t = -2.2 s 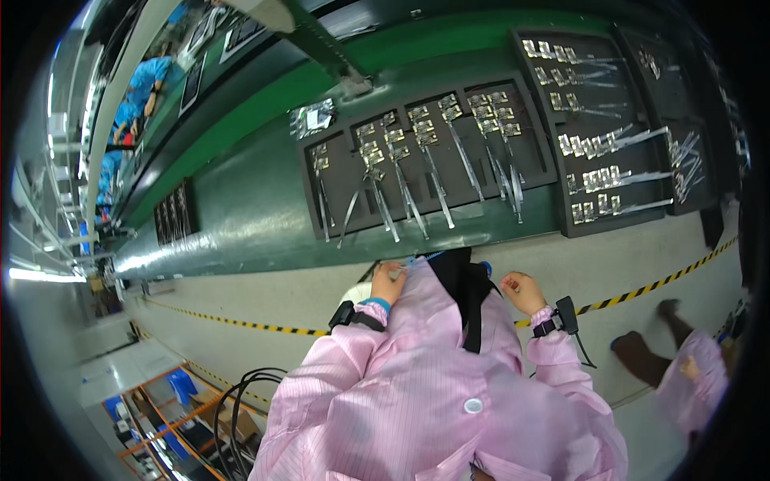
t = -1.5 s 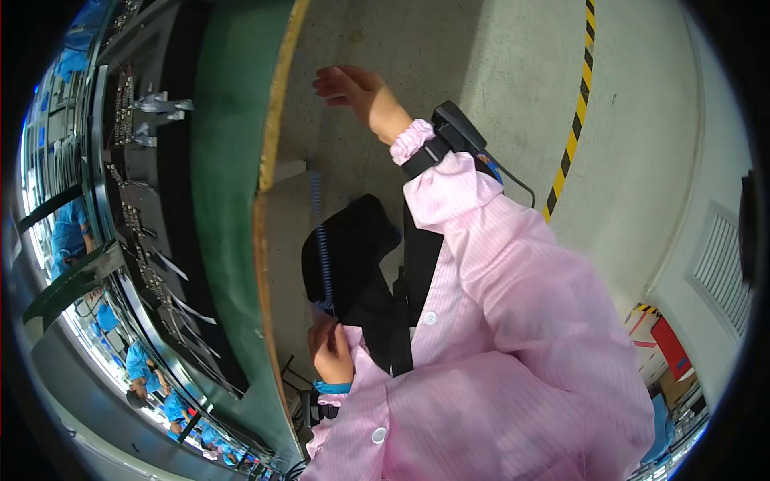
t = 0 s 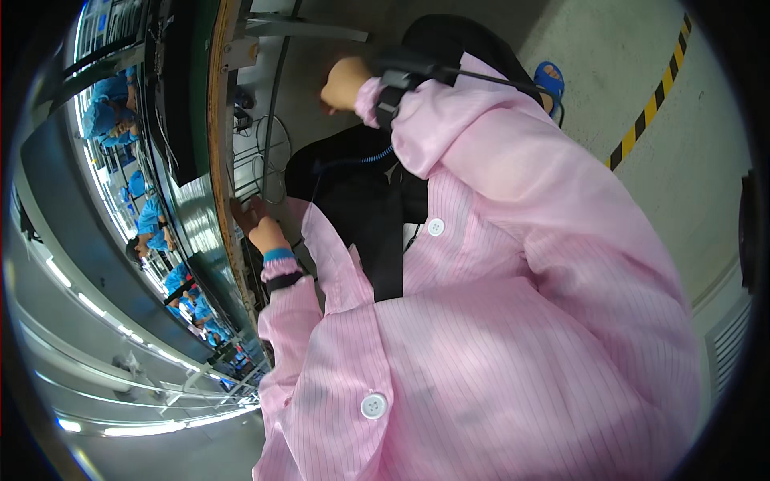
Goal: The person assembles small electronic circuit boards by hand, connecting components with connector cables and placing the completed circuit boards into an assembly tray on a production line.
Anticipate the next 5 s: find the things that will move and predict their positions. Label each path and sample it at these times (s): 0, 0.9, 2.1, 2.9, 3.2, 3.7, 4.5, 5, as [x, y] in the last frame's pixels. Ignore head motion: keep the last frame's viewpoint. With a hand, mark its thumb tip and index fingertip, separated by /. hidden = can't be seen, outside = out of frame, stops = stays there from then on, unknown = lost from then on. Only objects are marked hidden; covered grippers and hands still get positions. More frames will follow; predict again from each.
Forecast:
bunch of small boards with white ribbon cables: hidden hidden hidden [141, 184] [141, 184] [141, 184] [180, 151] [164, 173]
left hand: [257, 198]/[248, 195] [260, 180]/[259, 172] [278, 152]/[280, 146] [235, 276]/[238, 268] [240, 270]/[242, 263] [228, 259]/[231, 252] [233, 247]/[232, 248] [232, 246]/[234, 247]
right hand: [323, 107]/[329, 107] [293, 162]/[305, 164] [282, 141]/[287, 138] [128, 200]/[131, 175] unknown

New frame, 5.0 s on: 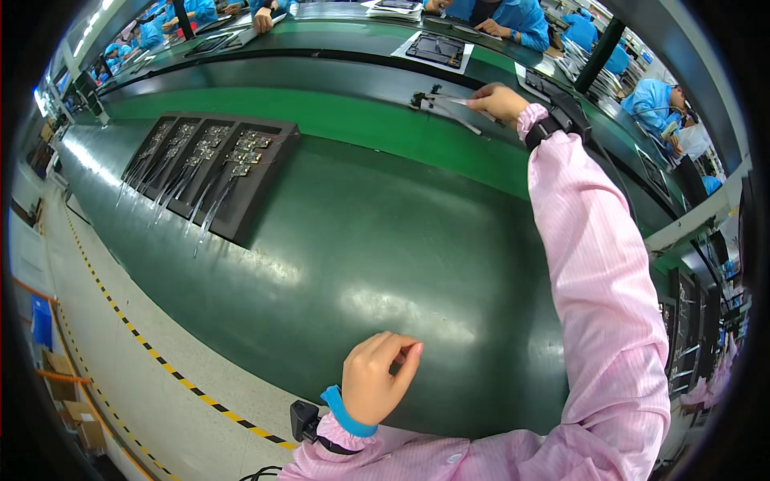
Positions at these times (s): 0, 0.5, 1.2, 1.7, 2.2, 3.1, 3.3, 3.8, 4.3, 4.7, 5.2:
bunch of small boards with white ribbon cables: [455, 101] [498, 183] [509, 309] stops
small board with white ribbon cable: [448, 114] [448, 114] [448, 114] [389, 102] [367, 98] [407, 258] [406, 265] stops
circuit board with gray ribbon cable: [379, 123] [379, 123] [379, 123] [379, 123] [379, 123] [379, 123] [379, 123] [379, 123] [493, 119] [556, 293] [545, 291]
left hand: [417, 346]/[413, 346] [415, 335]/[410, 334] [418, 332]/[412, 331] [423, 351]/[419, 350] [424, 351]/[419, 350] [426, 348]/[422, 343] [418, 343]/[414, 341] [419, 345]/[415, 344] [413, 340]/[410, 339] [407, 328]/[402, 328] [425, 373]/[427, 369]
right hand: [464, 106]/[470, 108] [537, 199]/[530, 203] [552, 294]/[554, 288] [400, 116]/[417, 112] [366, 106]/[382, 102] [398, 242]/[402, 244] [408, 224]/[417, 223] [457, 126]/[461, 121] [528, 136]/[527, 141] [541, 292]/[541, 290] [594, 250]/[598, 232]

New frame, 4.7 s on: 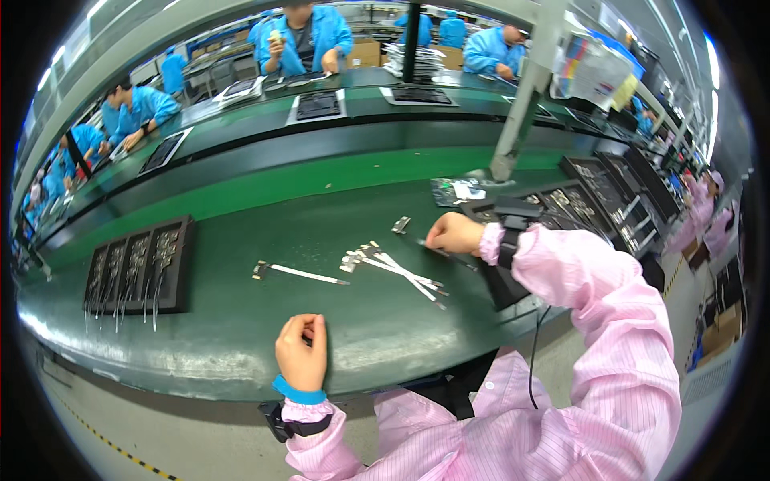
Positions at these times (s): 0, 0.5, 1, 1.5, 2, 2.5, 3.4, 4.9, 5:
circuit board with gray ribbon cable: [403, 227] [408, 235] [408, 235] hidden hidden hidden hidden [421, 238] [444, 252]
silver antistatic bag: [458, 191] [456, 191] [440, 179] [294, 263] [237, 290] [206, 300] [218, 297] stops
thin red and black connector wire: hidden hidden hidden hidden [275, 296] [288, 299] [300, 260] hidden hidden
left hand: [318, 318]/[316, 321] [338, 339]/[337, 334] [331, 308]/[328, 304] [295, 279]/[295, 273] [247, 294]/[240, 293] [217, 302]/[211, 303] [272, 328]/[265, 324] [426, 241]/[419, 229] [451, 255]/[444, 238]
right hand: [427, 244]/[429, 244] [465, 189]/[463, 174] [445, 178]/[446, 171] [305, 257]/[308, 264] [272, 285]/[275, 290] [296, 300]/[301, 303] [314, 267]/[320, 262] [521, 335]/[519, 330] [524, 330]/[522, 327]

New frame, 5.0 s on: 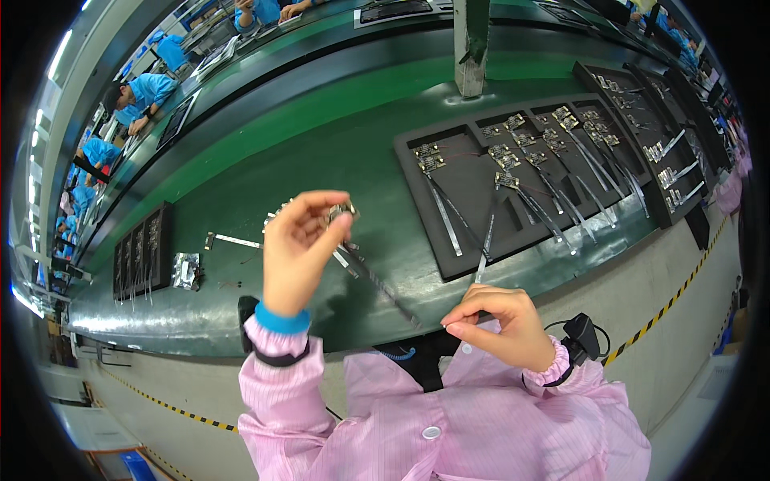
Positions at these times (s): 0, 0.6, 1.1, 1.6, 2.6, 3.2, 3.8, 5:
circuit board with gray ribbon cable: [340, 215] [402, 308] [402, 320] [405, 323] stops
left hand: [348, 220]/[343, 197] [412, 315]/[416, 289] [413, 328]/[418, 303] [416, 329]/[421, 305] [415, 327]/[421, 304] [414, 327]/[420, 303] [416, 330]/[424, 308] [417, 326]/[419, 302]
right hand: [453, 326]/[452, 321] [451, 323]/[454, 320] [434, 331]/[437, 326] [434, 331]/[440, 330] [434, 328]/[437, 321] stops

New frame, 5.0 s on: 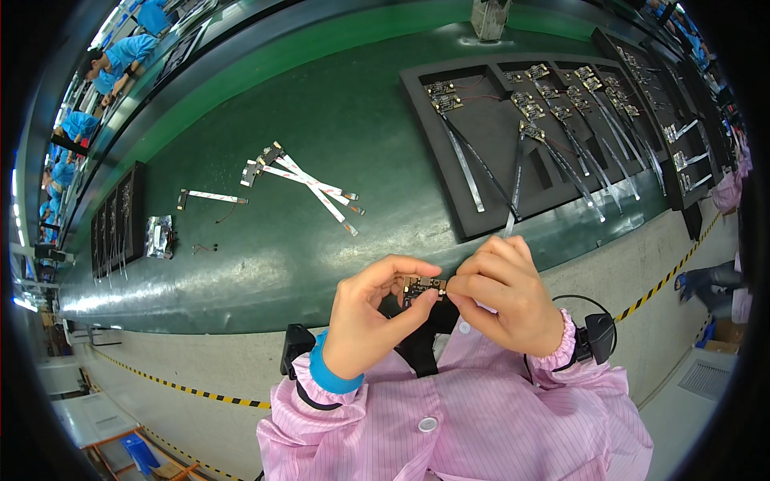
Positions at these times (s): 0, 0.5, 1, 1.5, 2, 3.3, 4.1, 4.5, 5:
circuit board with gray ribbon cable: [423, 287] [425, 289] [424, 288] [423, 288] [421, 306] [417, 279] [400, 282] [401, 295] [635, 195]
thin red and black connector wire: [448, 287] [448, 290] [448, 290] [445, 289] [445, 307] hidden hidden hidden hidden
left hand: [430, 295]/[434, 266] [428, 295]/[432, 270] [428, 296]/[432, 269] [427, 296]/[432, 271] [426, 313]/[427, 264] [432, 296]/[424, 287] [402, 306]/[399, 298] [401, 315]/[391, 299] [399, 319]/[387, 285]
right hand: [456, 298]/[455, 290] [454, 297]/[455, 288] [456, 297]/[457, 288] [453, 296]/[452, 288] [453, 318]/[453, 308] [448, 276]/[452, 285] [411, 299]/[406, 300] [411, 314]/[416, 314] [636, 208]/[631, 204]

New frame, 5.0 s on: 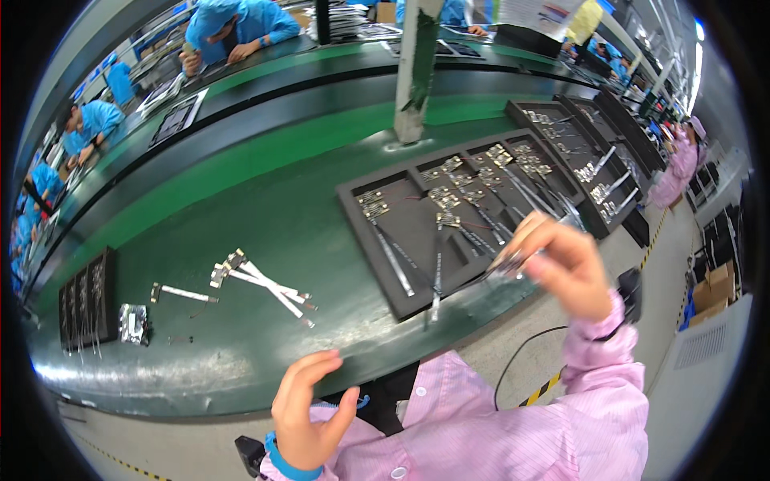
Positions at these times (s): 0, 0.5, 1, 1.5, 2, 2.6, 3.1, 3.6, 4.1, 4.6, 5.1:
small board with white ribbon cable: [183, 292] [183, 292] [183, 292] [183, 292] [183, 292] [183, 292] [183, 292] [183, 292] [183, 292] [196, 284] [194, 294]
circuit board with gray ribbon cable: [508, 263] [433, 167] [385, 227] stops
circuit board with gray ribbon cable and wire: [446, 220] [446, 220] [448, 220] [450, 220] [452, 220] [422, 156] hidden hidden hidden hidden hidden
left hand: [351, 388]/[336, 363] [423, 297]/[413, 265] [378, 306]/[385, 268] [414, 305]/[408, 276] [418, 303]/[408, 272] [417, 302]/[406, 270] [421, 304]/[408, 271] [285, 327]/[273, 310] [170, 359]/[166, 356] [164, 287]/[162, 278] [159, 297]/[143, 259]
right hand: [526, 266]/[520, 265] [450, 159]/[446, 171] [394, 216]/[399, 221] [436, 233]/[458, 231] [450, 239]/[464, 240] [454, 175]/[461, 173] [411, 213]/[413, 209] [316, 252]/[317, 248] [212, 307]/[210, 301] [203, 282]/[207, 275] [346, 400]/[346, 388]

